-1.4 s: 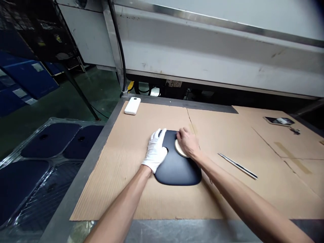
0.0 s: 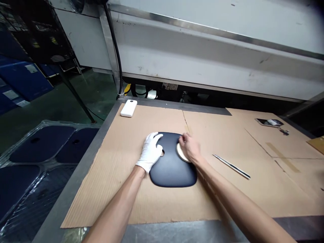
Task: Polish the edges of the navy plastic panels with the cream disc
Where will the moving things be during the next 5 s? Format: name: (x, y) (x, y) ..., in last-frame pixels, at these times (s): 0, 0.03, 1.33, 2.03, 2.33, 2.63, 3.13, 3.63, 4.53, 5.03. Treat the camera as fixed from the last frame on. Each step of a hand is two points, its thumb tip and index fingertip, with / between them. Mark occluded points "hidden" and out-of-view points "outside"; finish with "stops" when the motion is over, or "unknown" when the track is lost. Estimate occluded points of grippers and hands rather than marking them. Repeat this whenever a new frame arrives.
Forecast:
cream polishing disc: (184, 152) (188, 152) (188, 163) (187, 155) (178, 149) (175, 152) (177, 146) (182, 143) stops
right hand: (182, 142)/(182, 147) (184, 142)/(184, 146) (183, 153)/(185, 159) (182, 146)/(183, 150) (178, 141)/(179, 144) (174, 137)/(176, 140) (175, 132)/(173, 135) (166, 128)/(163, 115) (163, 105)/(162, 103) (208, 130)/(209, 124)

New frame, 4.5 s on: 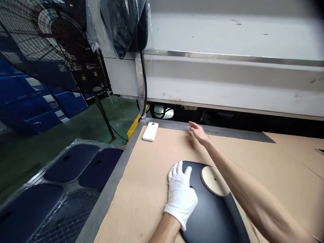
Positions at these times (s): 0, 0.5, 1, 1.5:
left hand: (189, 190)/(190, 169) (185, 185)/(188, 166) (188, 185)/(190, 166) (189, 184)/(190, 165)
right hand: (185, 127)/(184, 125) (247, 160)/(245, 151) (264, 186)/(252, 172) outside

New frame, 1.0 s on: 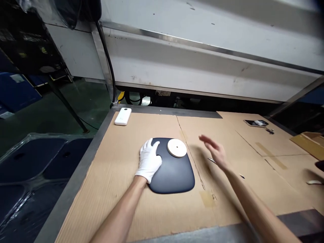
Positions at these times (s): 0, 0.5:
right hand: (206, 145)/(201, 138) (223, 232)/outside

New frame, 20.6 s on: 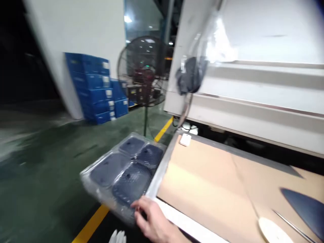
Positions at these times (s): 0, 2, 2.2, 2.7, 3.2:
navy plastic panel with a hole: (307, 211) (242, 187) (231, 195) (226, 196) (226, 196)
cream polishing disc: (275, 233) (275, 233) (275, 233) outside (284, 240)
right hand: (135, 214)/(129, 208) (232, 174)/(227, 172) (238, 191)/(228, 183) (272, 216)/(264, 209) (282, 219)/(279, 222)

